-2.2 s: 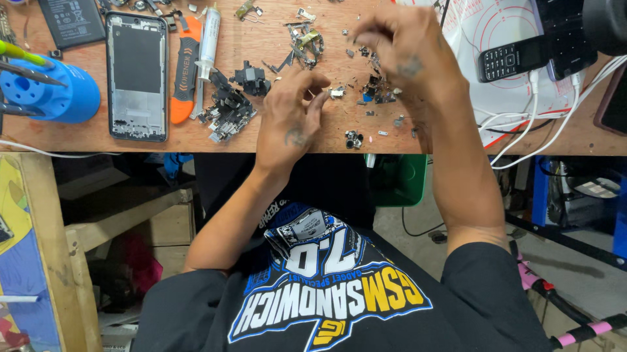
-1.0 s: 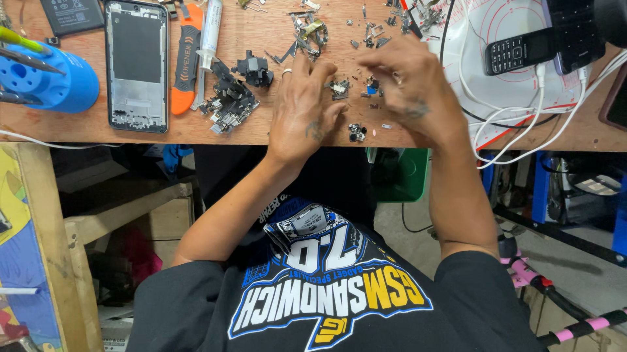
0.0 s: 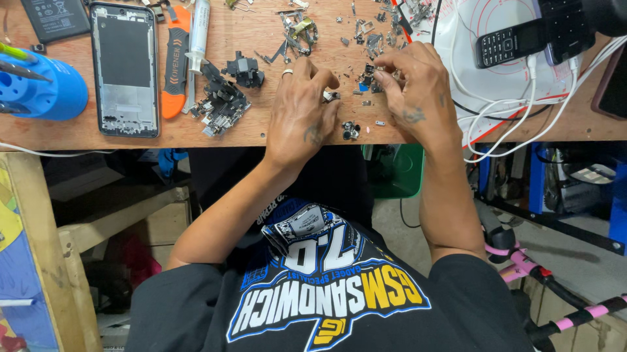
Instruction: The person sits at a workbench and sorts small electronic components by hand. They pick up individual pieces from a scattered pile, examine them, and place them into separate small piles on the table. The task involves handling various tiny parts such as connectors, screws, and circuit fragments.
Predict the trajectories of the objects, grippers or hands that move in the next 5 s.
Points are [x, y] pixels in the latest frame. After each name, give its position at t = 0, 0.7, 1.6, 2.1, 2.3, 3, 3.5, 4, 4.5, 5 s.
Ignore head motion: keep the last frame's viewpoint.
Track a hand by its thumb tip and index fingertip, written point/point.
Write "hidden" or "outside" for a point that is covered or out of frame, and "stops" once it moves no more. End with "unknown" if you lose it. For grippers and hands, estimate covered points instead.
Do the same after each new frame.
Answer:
flat gray metal plate: hidden hidden hidden hidden hidden hidden [368, 89] [348, 70] [320, 99] [327, 100]
left hand: [336, 102]/[334, 84] [340, 91]/[340, 80] [357, 89]/[355, 78] [356, 85]/[355, 80] [356, 87]/[357, 82] [357, 88]/[368, 73] [363, 88]/[352, 86] [306, 86]/[307, 82] [309, 93]/[310, 84] [317, 93]/[317, 84]
right hand: [377, 76]/[379, 61] [389, 69]/[394, 62] [385, 94]/[386, 85] [382, 95]/[383, 84] [381, 94]/[386, 86] [393, 85]/[401, 80] [377, 95]/[381, 87] [366, 73]/[372, 76] [339, 97]/[343, 93] [356, 88]/[358, 77]

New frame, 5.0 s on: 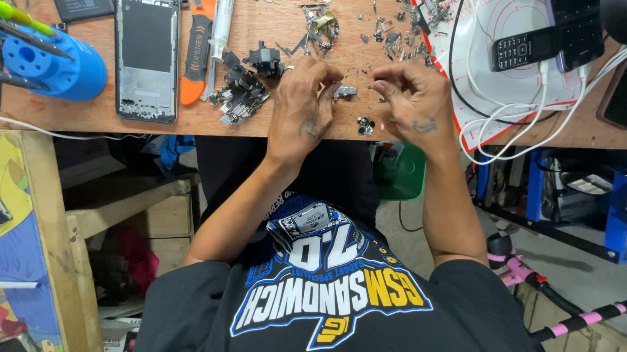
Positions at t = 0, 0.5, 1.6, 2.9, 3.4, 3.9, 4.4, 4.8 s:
small black component: [376, 81] [356, 84] [382, 73] hidden hidden hidden hidden hidden
yellowish flex cable piece: hidden hidden hidden hidden [436, 10] [426, 44] [395, 66] [331, 22]
left hand: [336, 84]/[338, 75] [348, 85]/[345, 81] [360, 99]/[356, 98] [357, 80]/[352, 81] [350, 76]/[345, 76] [356, 75]/[366, 70] [367, 79]/[366, 74] [328, 80]/[330, 72]
right hand: [375, 82]/[378, 71] [362, 85]/[364, 72] [385, 85]/[388, 74] [429, 39]/[435, 27] [444, 27]/[446, 9] [434, 49]/[452, 27] [395, 77]/[410, 60] [350, 32]/[357, 20]

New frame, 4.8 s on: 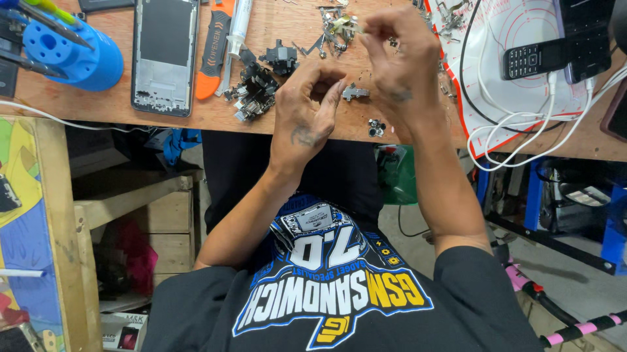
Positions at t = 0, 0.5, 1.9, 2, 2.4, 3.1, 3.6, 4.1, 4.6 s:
thin dark flex strip: hidden hidden hidden hidden [413, 28] [318, 3] [322, 29] hidden hidden
left hand: [343, 81]/[344, 74] [352, 79]/[353, 72] [354, 79]/[354, 73] [350, 78]/[351, 70] [339, 76]/[340, 67] [325, 87]/[325, 80] [325, 87]/[325, 79] [341, 79]/[346, 71] [363, 77]/[360, 72]
right hand: [364, 36]/[373, 24] [391, 134]/[382, 136] [442, 16]/[448, 2] [441, 14]/[448, 4] [423, 22]/[426, 24] [326, 4]/[337, 6] [323, 34]/[330, 19] [445, 35]/[442, 25] [422, 56]/[422, 43]

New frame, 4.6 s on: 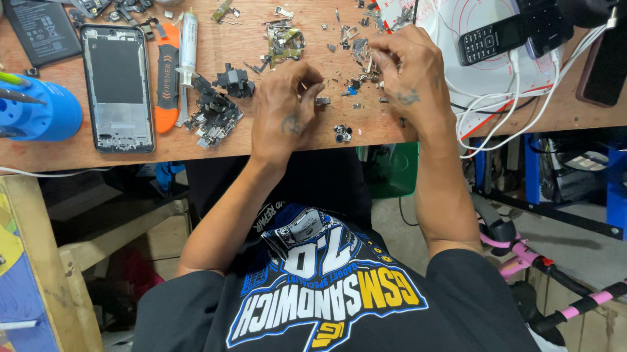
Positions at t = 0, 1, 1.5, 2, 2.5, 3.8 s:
left hand: [320, 85]/[316, 81] [310, 95]/[311, 79] [315, 77]/[312, 81] [346, 89]/[344, 83] [345, 91]/[343, 86] [352, 78]/[359, 75]
right hand: [377, 55]/[375, 43] [363, 79]/[358, 68] [378, 92]/[372, 81] [361, 109]/[363, 96] [367, 109]/[372, 95] [383, 101]/[386, 92]

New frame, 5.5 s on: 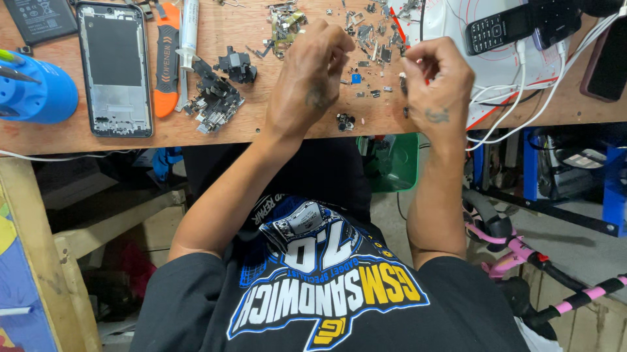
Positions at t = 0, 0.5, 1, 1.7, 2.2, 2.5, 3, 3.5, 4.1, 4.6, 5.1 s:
small silver metal bracket: hidden hidden hidden hidden hidden hidden [423, 88] [424, 84] [377, 90] [338, 95] [324, 90]
left hand: [344, 56]/[349, 48] [376, 117]/[387, 105] [360, 95]/[369, 88] [366, 101]/[371, 94] [367, 100]/[368, 94] [359, 88]/[360, 85] [403, 87]/[405, 74] [419, 78]/[416, 76] [350, 47]/[349, 49] [333, 90]/[332, 86] [312, 77]/[310, 74]
right hand: [405, 60]/[412, 57] [393, 116]/[395, 108] [425, 117]/[428, 105] [405, 115]/[408, 110] [414, 77]/[418, 70] [421, 75]/[426, 75] [434, 81]/[440, 85] [411, 92]/[430, 76] [414, 95]/[417, 83] [344, 93]/[345, 88] [340, 87]/[337, 73]

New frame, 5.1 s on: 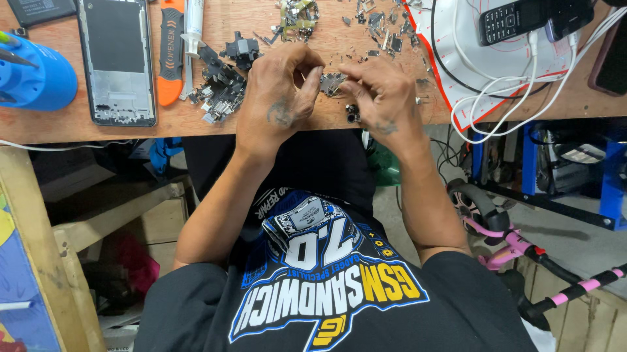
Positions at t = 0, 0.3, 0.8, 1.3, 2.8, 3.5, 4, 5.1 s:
left hand: [320, 68]/[318, 65] [322, 69]/[320, 65] [322, 67]/[321, 64] [322, 65]/[321, 60] [351, 66]/[355, 60] [342, 47]/[354, 45] [325, 64]/[327, 62] [343, 74]/[347, 67]
right hand: [348, 79]/[345, 64] [406, 26]/[399, 6] [397, 24]/[400, 13] [405, 27]/[410, 18] [404, 48]/[416, 44] [399, 65]/[406, 60] [348, 85]/[351, 79] [382, 91]/[387, 87]

